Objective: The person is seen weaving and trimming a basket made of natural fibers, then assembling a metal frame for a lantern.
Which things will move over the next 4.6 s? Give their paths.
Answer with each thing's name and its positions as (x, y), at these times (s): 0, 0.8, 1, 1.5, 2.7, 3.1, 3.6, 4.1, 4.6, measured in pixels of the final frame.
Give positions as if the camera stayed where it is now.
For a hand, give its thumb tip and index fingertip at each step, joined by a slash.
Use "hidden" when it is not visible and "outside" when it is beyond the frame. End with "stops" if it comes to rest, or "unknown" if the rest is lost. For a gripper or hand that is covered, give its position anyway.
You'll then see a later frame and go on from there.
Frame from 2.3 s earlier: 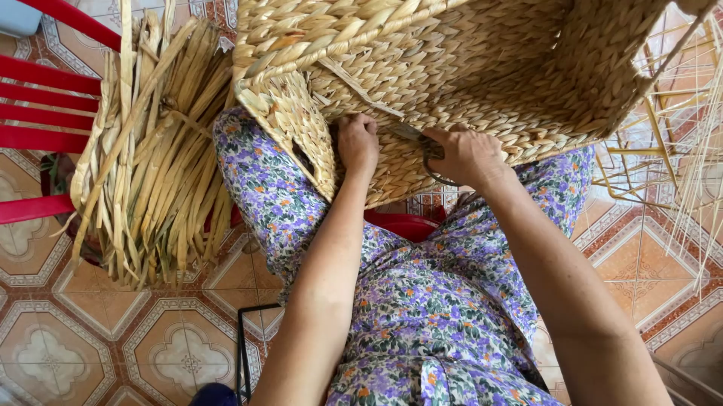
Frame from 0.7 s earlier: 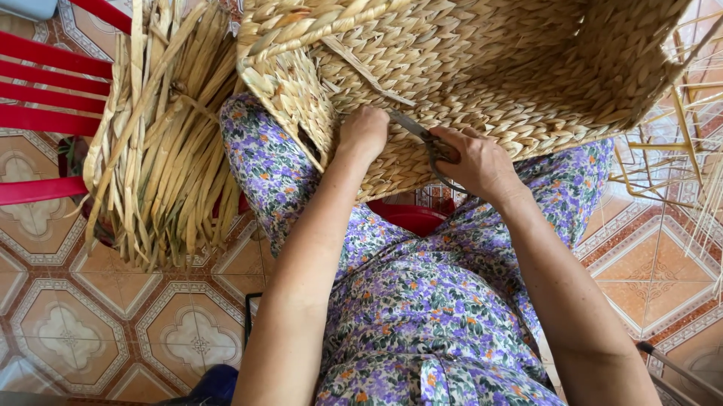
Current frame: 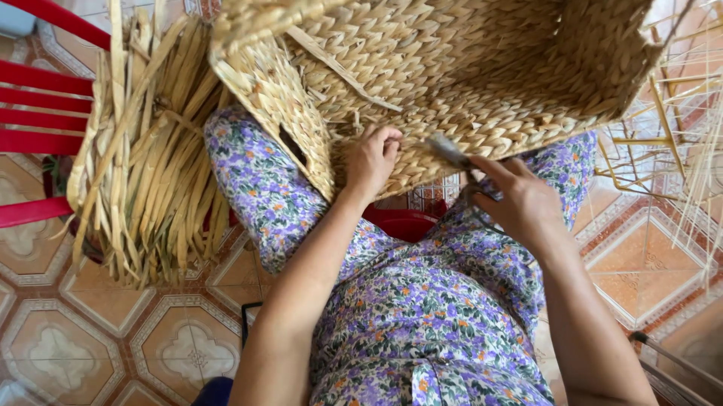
woven fiber basket: (435, 68) (427, 78) (426, 79) (427, 79) (428, 83) (422, 84) (423, 82) (433, 82) (419, 80)
metal scissors: (464, 165) (503, 178) (491, 168) (525, 171) (513, 155) (512, 153) (485, 138) (491, 147) (554, 140)
left hand: (395, 138)/(394, 136) (461, 125)/(458, 129) (463, 125)/(460, 129) (465, 124)/(459, 121) (457, 108)/(455, 113) (462, 113)/(457, 109) (455, 110)/(454, 109) (446, 103)/(445, 108) (487, 101)/(481, 94)
right hand: (472, 202)/(470, 160) (506, 210)/(513, 170) (491, 195)/(496, 154) (525, 201)/(532, 164) (517, 185)/(520, 145) (510, 183)/(517, 144) (487, 164)/(491, 126) (495, 170)/(493, 134) (540, 173)/(564, 126)

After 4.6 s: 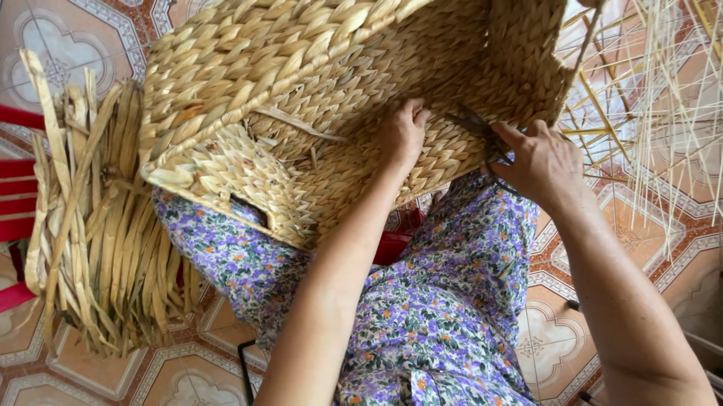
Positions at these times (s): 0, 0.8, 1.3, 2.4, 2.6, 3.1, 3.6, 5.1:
woven fiber basket: (356, 99) (356, 100) (358, 108) (346, 95) (343, 105) (346, 89) (344, 92) (327, 99)
metal scissors: (489, 136) (481, 131) (483, 138) (438, 160) (441, 163) (438, 176) (426, 174) (489, 191)
left hand: (425, 108)/(418, 102) (416, 93)/(419, 95) (163, 239)/(111, 243) (129, 130)/(65, 115) (209, 157)/(147, 161) (385, 146)/(382, 142) (393, 137)/(387, 141) (441, 151)/(434, 155)
right hand: (483, 170)/(496, 122) (486, 160)/(488, 124) (485, 168)/(492, 128) (444, 191)/(447, 154) (446, 189)/(449, 151) (451, 205)/(450, 168) (432, 201)/(429, 160) (494, 225)/(495, 182)

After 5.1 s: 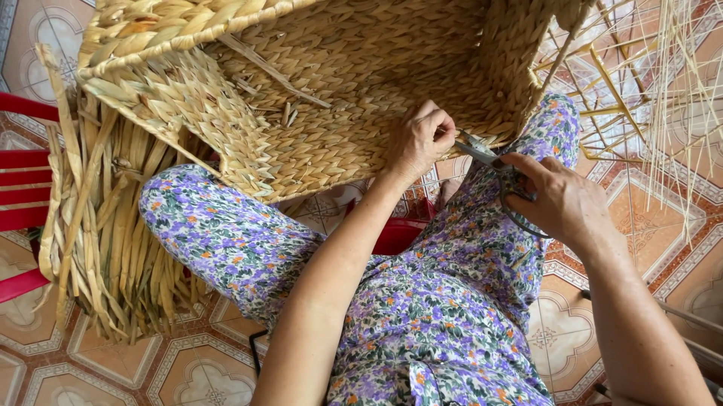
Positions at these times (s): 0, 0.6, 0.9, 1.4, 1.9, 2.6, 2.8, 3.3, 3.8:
metal scissors: (499, 166) (483, 168) (503, 176) (478, 176) (473, 178) (480, 184) (527, 182) (521, 162) (510, 143)
left hand: (450, 129)/(443, 132) (443, 112)/(437, 119) (398, 120)/(404, 126) (423, 141)/(417, 139) (422, 143)/(416, 142) (425, 146)/(412, 147) (452, 128)/(451, 110) (483, 103)/(481, 102) (448, 91)/(445, 86)
right hand: (505, 202)/(506, 157) (488, 199)/(488, 157) (517, 210)/(512, 167) (491, 213)/(485, 166) (485, 211)/(479, 168) (485, 220)/(483, 175) (521, 209)/(519, 174) (544, 168)/(513, 168) (515, 151)/(503, 151)

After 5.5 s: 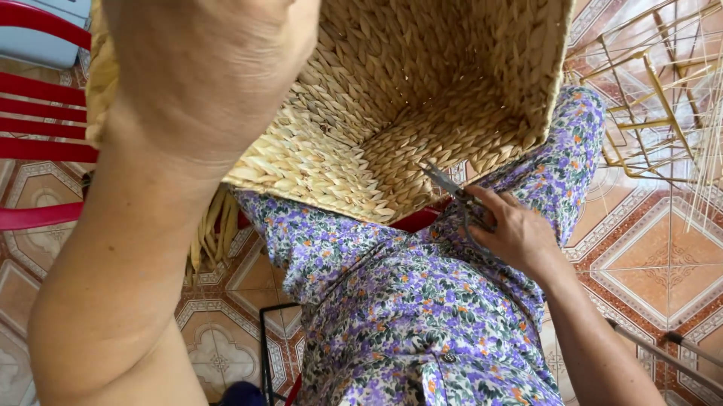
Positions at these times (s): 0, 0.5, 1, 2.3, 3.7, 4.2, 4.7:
metal scissors: (461, 195) (484, 176) (479, 171) (557, 194) (533, 157) (527, 145) (531, 167)
right hand: (474, 227)/(476, 188) (485, 219)/(498, 174) (482, 200)/(488, 164) (551, 237)/(566, 195) (527, 191)/(542, 148) (541, 179)/(538, 142) (530, 200)/(545, 158)

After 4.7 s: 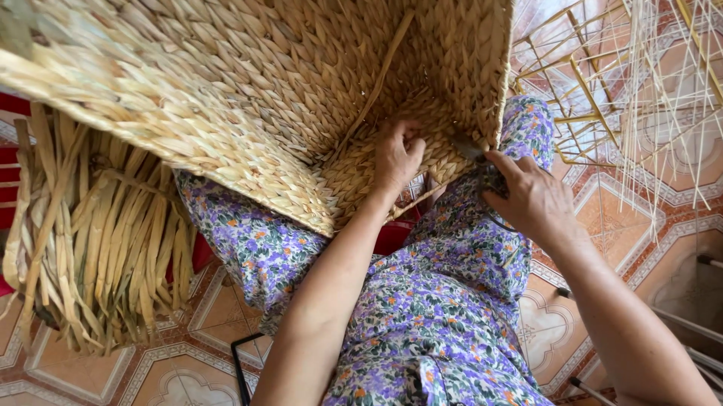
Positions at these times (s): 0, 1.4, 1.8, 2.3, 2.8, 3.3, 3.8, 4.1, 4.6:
metal scissors: (483, 164) (454, 157) (452, 159) (435, 149) (452, 145) (444, 136) (437, 136) (439, 146) (433, 144)
left hand: (417, 137)/(414, 127) (402, 124)/(404, 125) (409, 115)/(410, 113) (402, 116)/(403, 116) (408, 119)/(405, 112) (410, 115)/(408, 111) (412, 111)/(410, 110) (390, 101)/(390, 97) (364, 147)/(383, 143)
right hand: (487, 195)/(495, 154) (456, 183)/(458, 144) (453, 190)/(459, 146) (436, 174)/(440, 135) (454, 176)/(467, 136) (441, 171)/(461, 139) (442, 156)/(461, 155) (440, 169)/(449, 134) (435, 173)/(441, 135)

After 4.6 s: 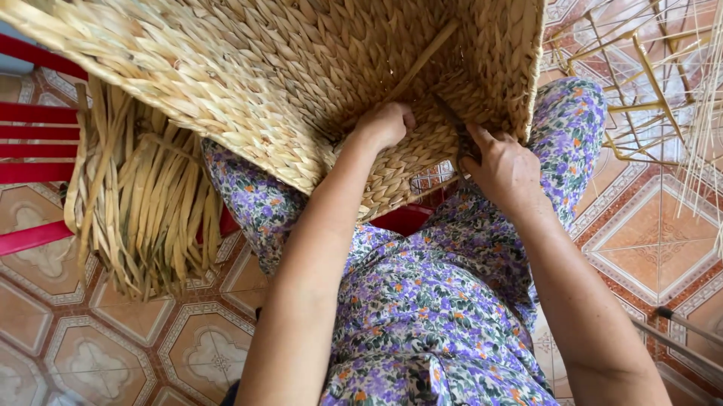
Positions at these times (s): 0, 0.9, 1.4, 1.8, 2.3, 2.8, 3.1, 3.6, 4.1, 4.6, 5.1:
woven fiber basket: (328, 70) (336, 73) (338, 73) (344, 74) (343, 72) (352, 75) (351, 75) (360, 75) (368, 76) (368, 77) (362, 79)
metal scissors: (463, 133) (439, 152) (437, 154) (434, 159) (424, 162) (429, 161) (422, 160) (454, 176) (433, 177) (476, 183) (474, 179)
left hand: (390, 131)/(411, 128) (396, 130)/(398, 131) (381, 118)/(390, 117) (373, 132)/(371, 130) (373, 130)/(372, 134) (373, 140)/(371, 142) (372, 139)/(375, 140) (395, 154)/(391, 157) (391, 136)/(388, 137) (422, 166)/(420, 165) (371, 114)/(376, 101)
right hand: (462, 164)/(472, 123) (444, 177)/(439, 140) (443, 179)/(434, 141) (444, 180)/(431, 150) (432, 182)/(421, 150) (439, 184)/(431, 148) (430, 180)/(417, 141) (456, 206)/(454, 160) (443, 205)/(435, 166) (490, 222)/(485, 173) (483, 209)/(478, 170)

